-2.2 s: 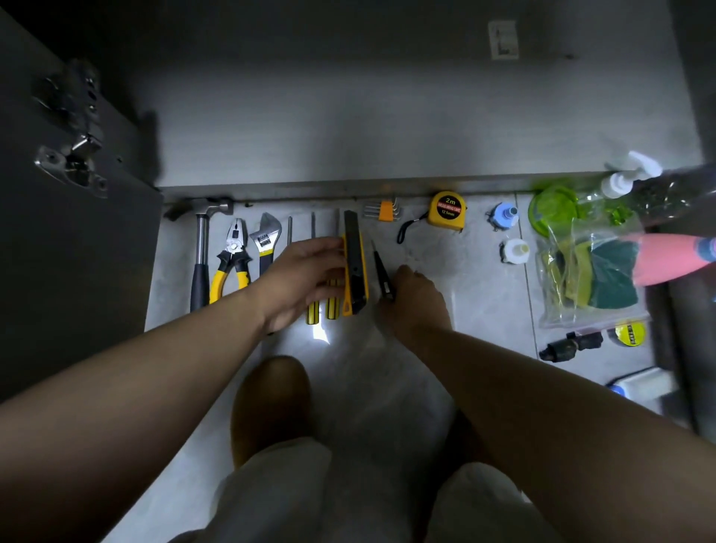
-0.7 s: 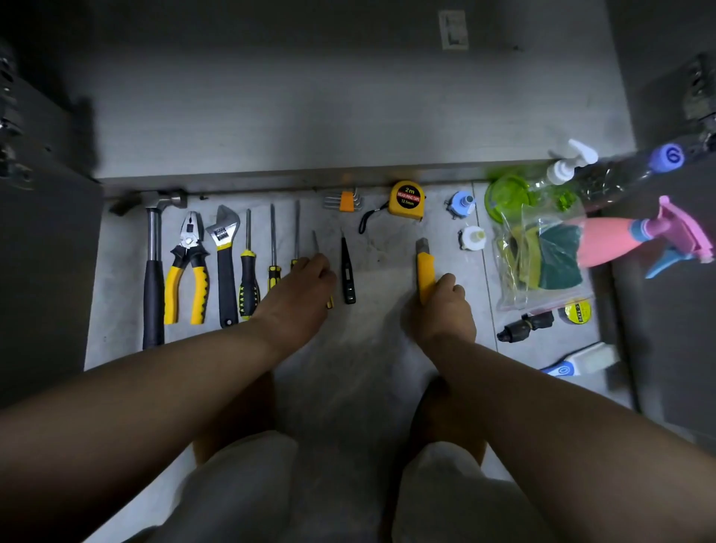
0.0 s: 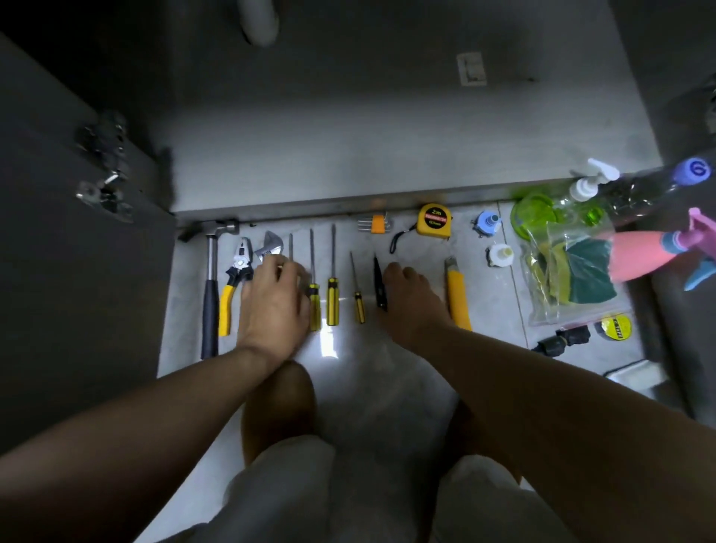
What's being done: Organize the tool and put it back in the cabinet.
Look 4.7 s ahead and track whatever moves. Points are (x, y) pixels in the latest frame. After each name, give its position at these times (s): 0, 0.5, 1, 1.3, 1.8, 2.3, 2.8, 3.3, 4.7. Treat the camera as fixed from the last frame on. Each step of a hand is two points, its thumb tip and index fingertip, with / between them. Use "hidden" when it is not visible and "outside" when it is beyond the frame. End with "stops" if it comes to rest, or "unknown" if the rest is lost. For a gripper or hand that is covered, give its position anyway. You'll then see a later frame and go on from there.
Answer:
claw hammer: (211, 287) (209, 282) (206, 282) (271, 278) (344, 269) (323, 261) (343, 133) outside (179, 119)
yellow-handled pliers: (237, 278) (237, 278) (237, 278) (237, 278) (242, 276) (239, 282) (304, 212) (375, 10) (312, 131)
left hand: (302, 295)/(304, 274) (213, 324)/(207, 312) (218, 321)/(212, 312) (263, 313)/(263, 307) (255, 292)/(241, 278) (266, 297)/(239, 293) (335, 207)/(343, 200) outside/(484, 5) (199, 155)/(197, 138)
right hand: (380, 308)/(387, 275) (319, 323)/(319, 303) (328, 325)/(322, 324) (291, 317)/(295, 303) (320, 284)/(317, 285) (310, 284)/(311, 284) (319, 175)/(315, 180) outside (311, 132)/(303, 141)

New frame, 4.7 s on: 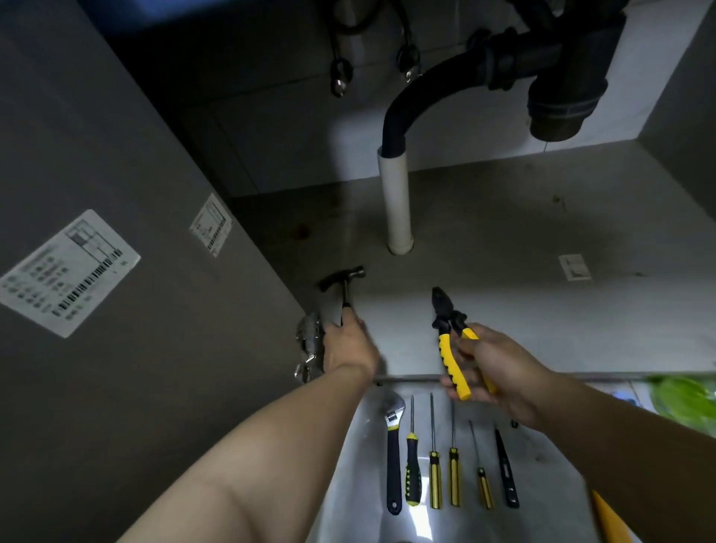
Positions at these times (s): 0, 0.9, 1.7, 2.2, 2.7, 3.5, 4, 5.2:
yellow-handled pliers: (452, 334) (464, 329) (390, 313) (369, 314) (363, 312) stops
adjustable wrench: (393, 453) (393, 453) (393, 453) (393, 453) (396, 490) (407, 465) (424, 346) (390, 316)
left hand: (359, 338)/(357, 324) (441, 326)/(443, 340) (406, 333)/(381, 317) (382, 325)/(356, 322) (403, 408)/(402, 398) (412, 478)/(414, 478) (394, 358)/(396, 355) (379, 380)/(374, 335)
right hand: (452, 335)/(444, 340) (464, 327)/(452, 332) (454, 339)/(446, 319) (476, 366)/(461, 350) (459, 401)/(444, 395) (438, 464)/(432, 456) (432, 374)/(444, 385) (387, 356)/(393, 318)

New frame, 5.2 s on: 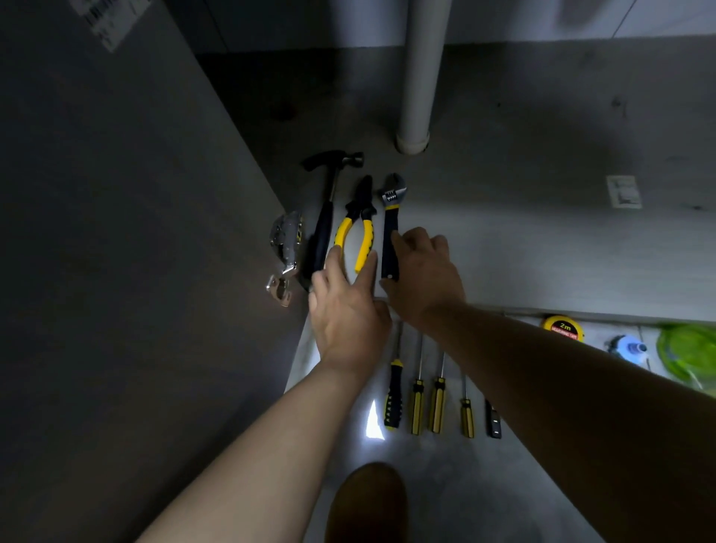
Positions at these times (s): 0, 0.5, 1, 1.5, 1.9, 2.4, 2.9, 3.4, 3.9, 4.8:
screwdriver with thick black grip: (396, 376) (398, 375) (388, 376) (402, 367) (411, 252) (421, 226) stops
long yellow striped screwdriver: (418, 381) (418, 381) (418, 381) (410, 392) (468, 329) (455, 228) (443, 228) stops
long yellow striped screwdriver: (440, 378) (440, 378) (440, 378) (440, 378) (440, 378) (440, 378) (440, 378) (440, 378) (439, 379) (492, 396)
small yellow screwdriver: (465, 401) (465, 401) (465, 401) (465, 401) (465, 401) (465, 401) (465, 401) (465, 401) (468, 397) (555, 287)
left hand: (370, 302)/(370, 249) (403, 393)/(388, 373) (393, 404)/(387, 403) (391, 400)/(401, 383) (412, 284)/(405, 258) (435, 248)/(430, 225) (405, 272)/(419, 227) (413, 279)/(413, 236) (452, 432)/(453, 394) (498, 413)/(504, 397)
right hand: (383, 275)/(395, 231) (465, 381)/(458, 369) (434, 411)/(438, 399) (416, 430)/(430, 429) (485, 372)/(499, 377) (448, 252)/(464, 262) (444, 263)/(454, 254) (452, 274)/(461, 276) (458, 408)/(469, 405) (538, 305)/(548, 309)

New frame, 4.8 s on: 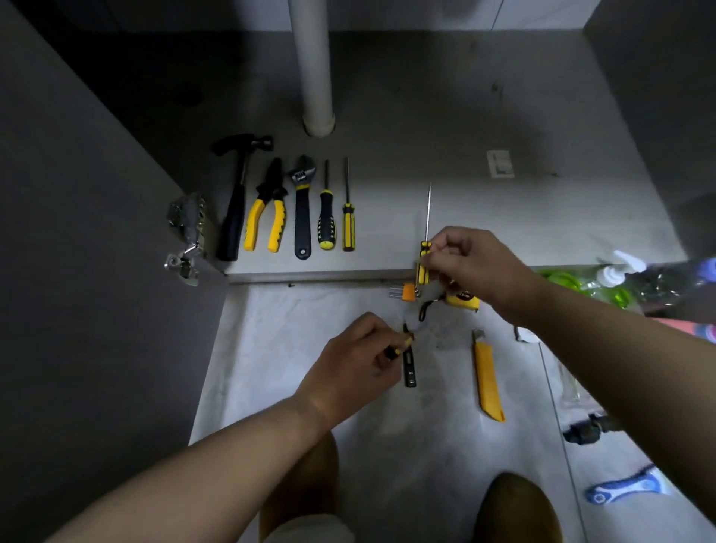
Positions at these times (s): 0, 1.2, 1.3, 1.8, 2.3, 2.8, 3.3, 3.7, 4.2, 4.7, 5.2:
long yellow striped screwdriver: (397, 347) (374, 204) (374, 203) (369, 201) stops
small yellow screwdriver: (425, 242) (402, 192) (411, 197) (404, 215) (405, 216) (388, 212) stops
black voltage tester pen: (408, 360) (408, 360) (408, 360) (408, 360) (408, 360) (408, 360) (390, 346) (354, 338) (369, 341) (333, 222) (350, 199)
hex key set in orange holder: (406, 292) (406, 292) (406, 292) (406, 292) (406, 292) (406, 292) (406, 292) (407, 289) (410, 343) (417, 190) (400, 159)
left hand: (399, 359)/(403, 345) (374, 243)/(384, 224) (372, 243)/(382, 229) (365, 241)/(372, 242) (362, 254)/(371, 239) (392, 357)/(403, 325) (394, 374)/(403, 354) (354, 365)/(362, 344) (366, 364)/(371, 351) (343, 231)/(345, 218) (353, 206)/(356, 203)
right hand: (422, 261)/(429, 264) (394, 202)/(392, 213) (403, 205)/(406, 214) (407, 224)/(414, 226) (403, 235)/(415, 230) (389, 230)/(398, 229) (424, 330)/(418, 325) (410, 315)/(405, 280) (413, 349)/(420, 354) (417, 202)/(423, 191) (405, 207)/(394, 206)

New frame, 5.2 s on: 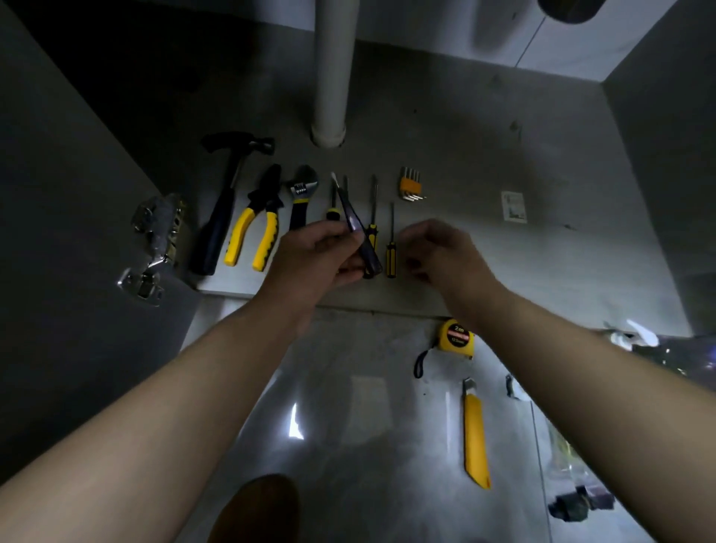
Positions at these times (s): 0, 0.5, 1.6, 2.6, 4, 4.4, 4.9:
yellow utility knife: (475, 434) (475, 434) (473, 430) (465, 284) (452, 255) (448, 255) (445, 249)
black voltage tester pen: (358, 230) (420, 252) (424, 237) stops
yellow tape measure: (456, 337) (456, 337) (456, 337) (452, 332) (473, 179) (460, 185) (460, 185)
small white plastic fitting: (516, 387) (516, 387) (516, 387) (516, 387) (516, 387) (516, 387) (489, 394)
left hand: (358, 235)/(361, 232) (370, 264)/(382, 258) (425, 414)/(428, 414) (482, 284)/(467, 297) (461, 292)/(469, 243) (456, 297)/(466, 246) (483, 403)/(484, 398)
right hand: (414, 243)/(403, 240) (419, 270)/(425, 269) (453, 448)/(473, 441) (449, 358)/(442, 327) (470, 187)/(478, 159) (498, 207)/(498, 181) (518, 387)/(520, 364)

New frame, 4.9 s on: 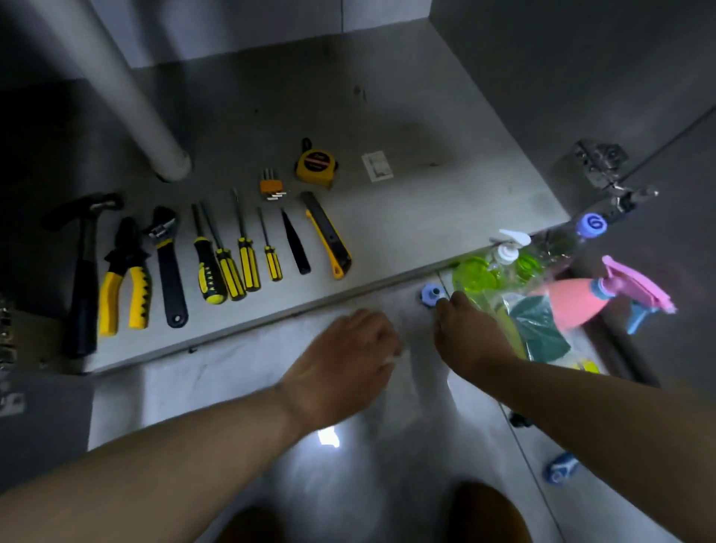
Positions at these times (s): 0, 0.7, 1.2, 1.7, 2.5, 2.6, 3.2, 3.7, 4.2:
small blue plastic fitting: (432, 294) (432, 294) (427, 304) (391, 218) (349, 197) stops
small white plastic fitting: (427, 342) (384, 371) (365, 355) (358, 305) (327, 255) (328, 249) (359, 240) (351, 235) hidden
left hand: (391, 361)/(395, 356) (407, 392)/(403, 372) (378, 373)/(381, 352) (358, 305)/(372, 302) (324, 258)/(340, 249) (326, 253)/(341, 244) (349, 277)/(341, 221) (341, 275)/(337, 222) (425, 287)/(427, 260)
right hand: (440, 328)/(438, 306) (391, 377)/(398, 371) (432, 304)/(429, 297) (401, 217)/(393, 214) (347, 191)/(338, 203) (339, 212)/(331, 224) (369, 230)/(369, 230) (365, 231)/(364, 217) (579, 275)/(563, 274)

